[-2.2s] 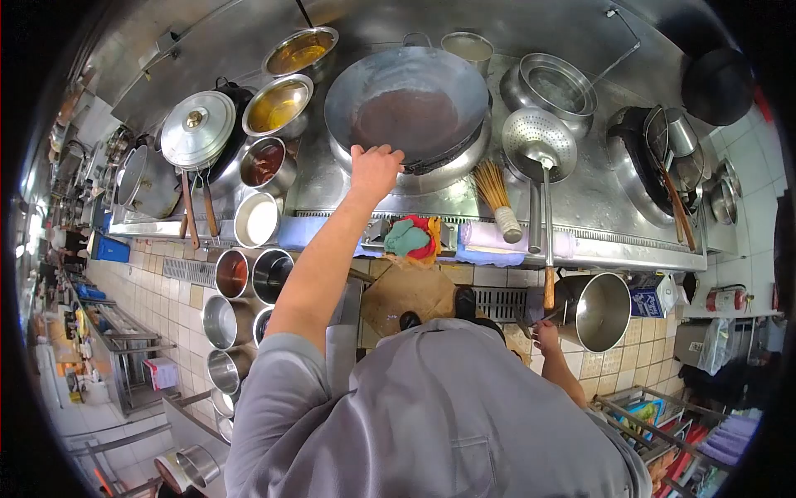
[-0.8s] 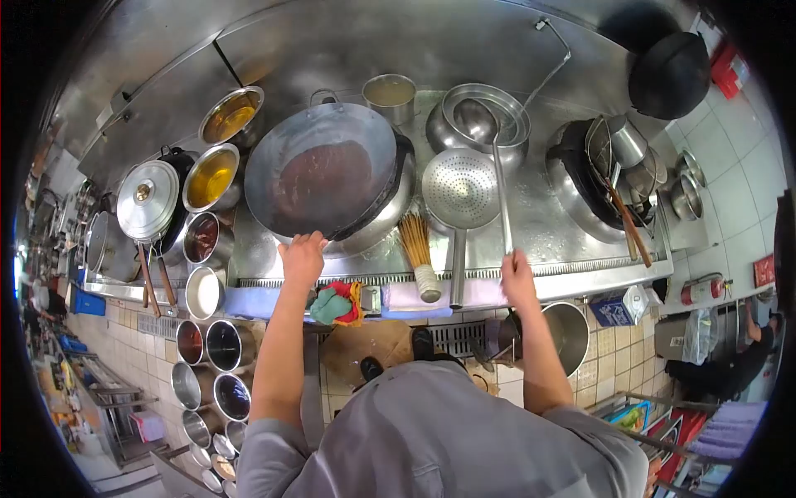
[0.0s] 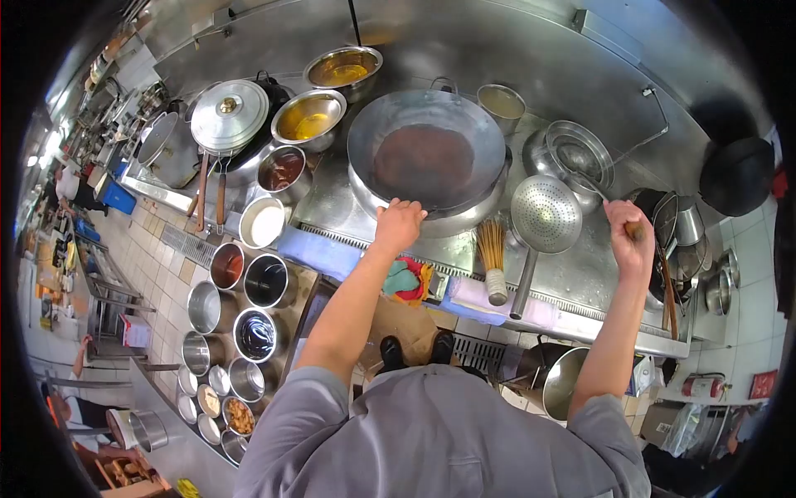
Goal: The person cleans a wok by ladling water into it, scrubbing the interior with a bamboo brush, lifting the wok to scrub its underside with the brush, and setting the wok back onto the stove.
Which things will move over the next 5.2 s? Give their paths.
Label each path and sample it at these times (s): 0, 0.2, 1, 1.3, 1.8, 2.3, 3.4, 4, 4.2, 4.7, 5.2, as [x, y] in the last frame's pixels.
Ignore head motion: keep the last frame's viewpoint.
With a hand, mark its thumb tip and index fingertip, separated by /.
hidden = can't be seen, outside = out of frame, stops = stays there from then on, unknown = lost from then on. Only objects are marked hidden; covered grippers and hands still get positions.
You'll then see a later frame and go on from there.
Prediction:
long metal ladle with wooden handle: [590, 184] [568, 188] [419, 185] [408, 176] [585, 154] [593, 170] [469, 256] [541, 116] [582, 143] [593, 170] [544, 187]
left hand: [424, 209]/[415, 211] [423, 216]/[418, 208] [317, 386]/[318, 385] [325, 378]/[328, 374] [330, 388]/[333, 389] [362, 319]/[358, 313] [430, 202]/[421, 201] [426, 207]/[416, 210] stops
right hand: [628, 199]/[622, 196] [622, 226]/[594, 213] [433, 219]/[422, 219] [428, 190]/[424, 195] [575, 190]/[582, 184] [619, 172]/[617, 171] [546, 332]/[510, 317] [544, 172]/[544, 165] [573, 187]/[583, 175] [616, 172]/[618, 174] [606, 223]/[573, 209]

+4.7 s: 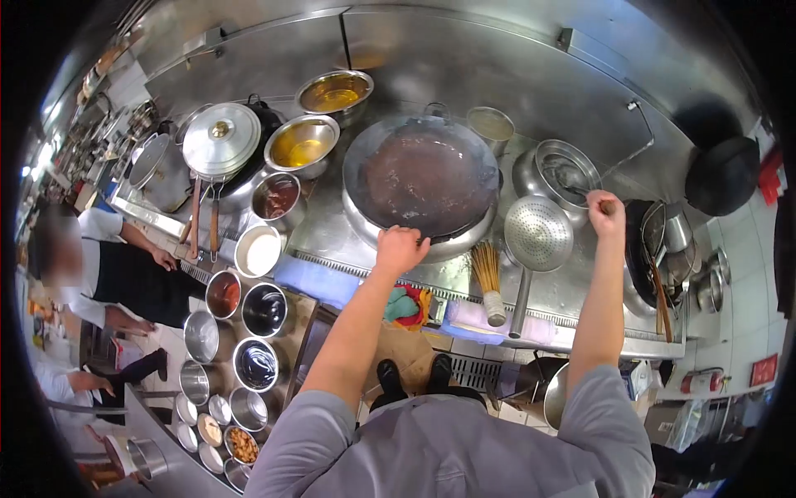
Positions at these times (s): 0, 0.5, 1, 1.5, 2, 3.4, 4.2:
long metal ladle with wooden handle: [583, 189] [538, 216] [418, 227] [435, 195] [538, 290] [514, 270] [514, 270]
bamboo wok brush: [489, 283] [489, 283] [489, 283] [489, 283] [489, 283] [433, 138] [457, 127]
right hand: [606, 190]/[608, 192] [603, 246]/[571, 234] [480, 248]/[453, 245] [454, 216]/[453, 220] [534, 359]/[548, 338] [433, 161]/[441, 150] [469, 152]/[473, 147]

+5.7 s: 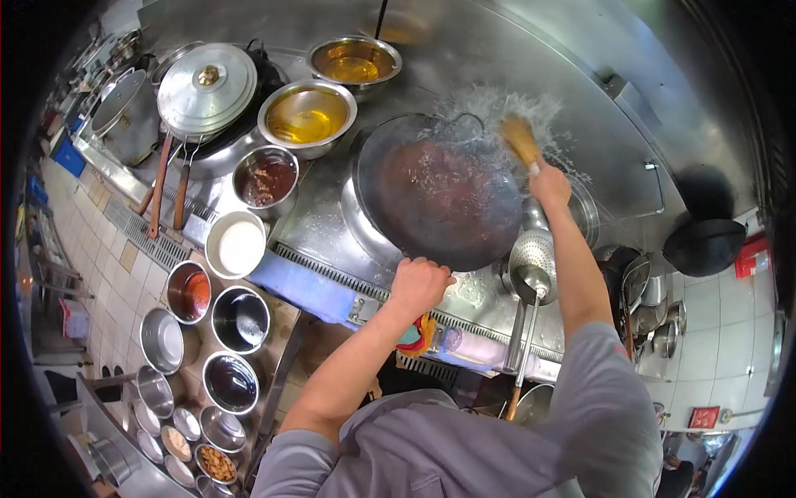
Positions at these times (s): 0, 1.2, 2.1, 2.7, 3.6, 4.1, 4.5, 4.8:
large dark wok: [439, 192] [442, 195] [450, 189] [449, 188] [453, 197] [436, 256] [437, 244] [441, 216]
bamboo wok brush: [524, 147] [506, 229] [434, 151] [428, 185] [574, 196] [583, 303] [576, 313] [563, 323]
left hand: [452, 278]/[439, 277] [451, 277]/[438, 274] [446, 276]/[432, 273] [447, 272]/[431, 271] [443, 273]/[426, 270] [434, 342]/[411, 338] [440, 298]/[407, 297] [408, 274]/[383, 290]
right hand: [529, 175]/[535, 158] [531, 235]/[527, 218] [446, 171]/[451, 156] [449, 208]/[449, 199] [584, 222]/[585, 215] [588, 323]/[589, 313] [581, 335]/[583, 324] [565, 354]/[570, 338]

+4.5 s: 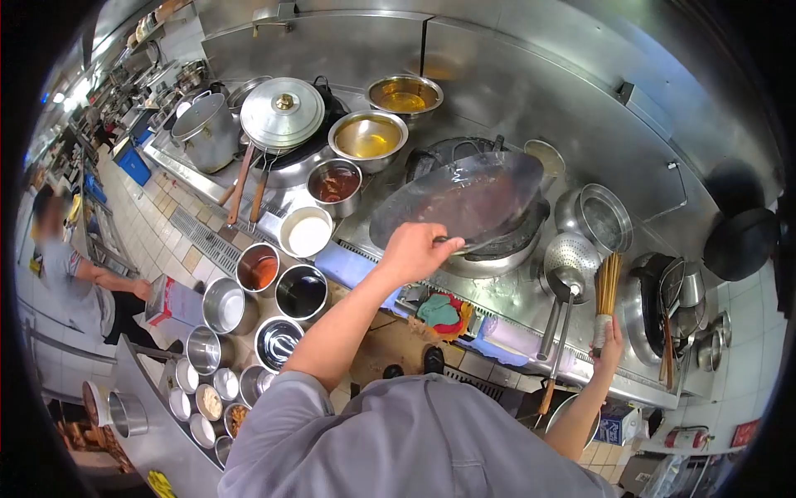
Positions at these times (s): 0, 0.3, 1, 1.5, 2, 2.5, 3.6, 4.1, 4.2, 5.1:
large dark wok: [458, 202] [459, 179] [479, 235] [490, 200] [489, 195] [498, 195] [490, 191] [481, 193] stops
long metal ladle with wooden handle: [565, 324] [565, 324] [565, 324] [565, 324] [562, 325] [630, 253] [612, 237] [596, 225] [587, 227] [501, 233]
bamboo wok brush: [606, 301] [591, 307] [533, 300] stops
left hand: [462, 243]/[437, 246] [436, 220]/[419, 238] [490, 314]/[474, 314] [466, 280]/[454, 281] [482, 257]/[469, 256] stops
right hand: [610, 319]/[613, 311] [593, 333]/[598, 320] [549, 351]/[553, 339] [545, 386]/[546, 372] [539, 384]/[548, 380] [612, 278]/[618, 278] [630, 236]/[632, 238] [637, 234]/[606, 218] [624, 248]/[593, 229] [523, 269]/[514, 259]

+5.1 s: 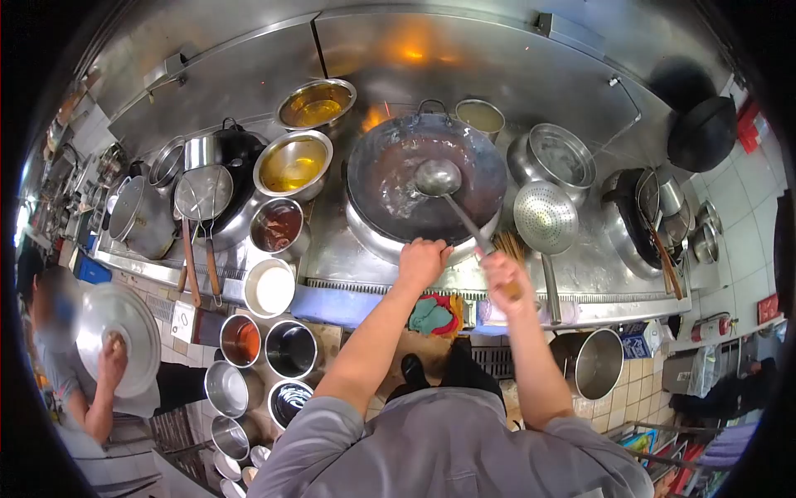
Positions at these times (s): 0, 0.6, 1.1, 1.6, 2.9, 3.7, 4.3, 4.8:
long metal ladle with wooden handle: [463, 217] [565, 146] [585, 171] [589, 186] [582, 168] [559, 243] [562, 272] [511, 198]
left hand: [450, 246]/[439, 248] [400, 310]/[395, 298] [416, 290]/[417, 279] [450, 244]/[431, 254] [449, 248]/[429, 255] [456, 245]/[436, 251] stops
right hand: [500, 251]/[486, 245] [562, 208]/[567, 196] [599, 169]/[601, 171] [628, 205]/[598, 193] [591, 166]/[594, 169] [597, 247]/[570, 246] [573, 333]/[581, 313] [517, 298]/[529, 276]

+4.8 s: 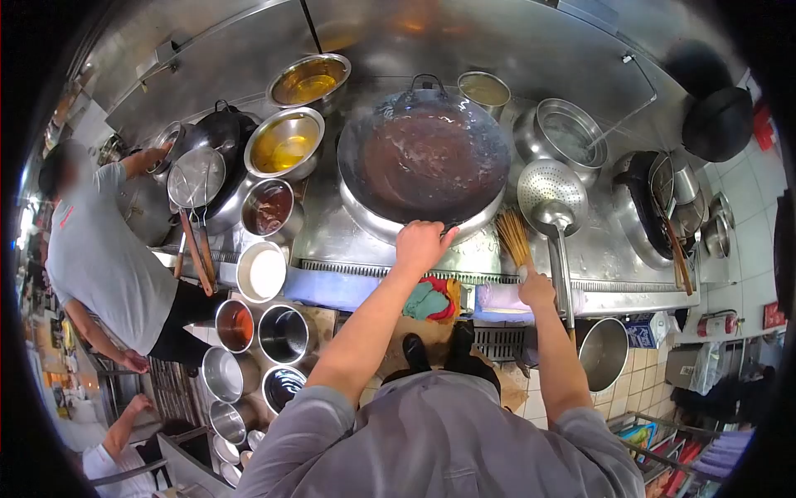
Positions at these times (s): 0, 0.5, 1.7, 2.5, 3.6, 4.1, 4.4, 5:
large dark wok: [424, 161] [419, 155] [414, 153] [412, 149] [414, 151] [409, 152] [414, 151] [418, 153]
bamboo wok brush: [517, 245] [443, 196] [444, 107] [392, 173] [439, 126] [448, 121] [414, 180] [435, 200]
left hand: [455, 228]/[435, 237] [451, 230]/[447, 224] [450, 234]/[445, 226] [439, 231]/[429, 230] [441, 230]/[426, 233] stops
right hand: [519, 283]/[533, 260] [484, 217]/[474, 199] [479, 122]/[474, 110] [414, 190]/[412, 171] [453, 137]/[454, 135] [464, 134]/[466, 134] [438, 193]/[437, 185] [464, 206]/[458, 195]

